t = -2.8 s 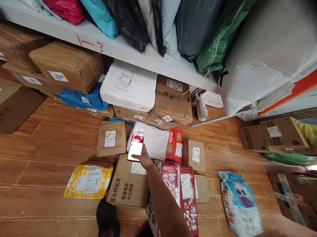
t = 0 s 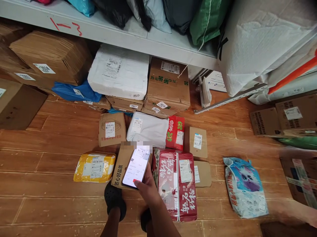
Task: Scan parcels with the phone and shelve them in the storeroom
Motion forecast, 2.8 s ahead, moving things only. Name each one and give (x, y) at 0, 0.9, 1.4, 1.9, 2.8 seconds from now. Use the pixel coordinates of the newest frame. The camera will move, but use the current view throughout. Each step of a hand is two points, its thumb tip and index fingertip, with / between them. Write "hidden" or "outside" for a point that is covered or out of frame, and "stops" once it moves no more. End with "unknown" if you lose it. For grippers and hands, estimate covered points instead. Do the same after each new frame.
smartphone: (137, 166) (116, 178) (111, 174) (102, 146) (101, 139)
left hand: (118, 188)/(122, 179) (133, 192)/(131, 181) (125, 188)/(126, 181) (115, 182)/(119, 175) (112, 183)/(115, 175)
right hand: (133, 183)/(139, 161) (110, 203)/(119, 170) (115, 173)/(115, 167) (109, 138)/(102, 140) (108, 132)/(101, 134)

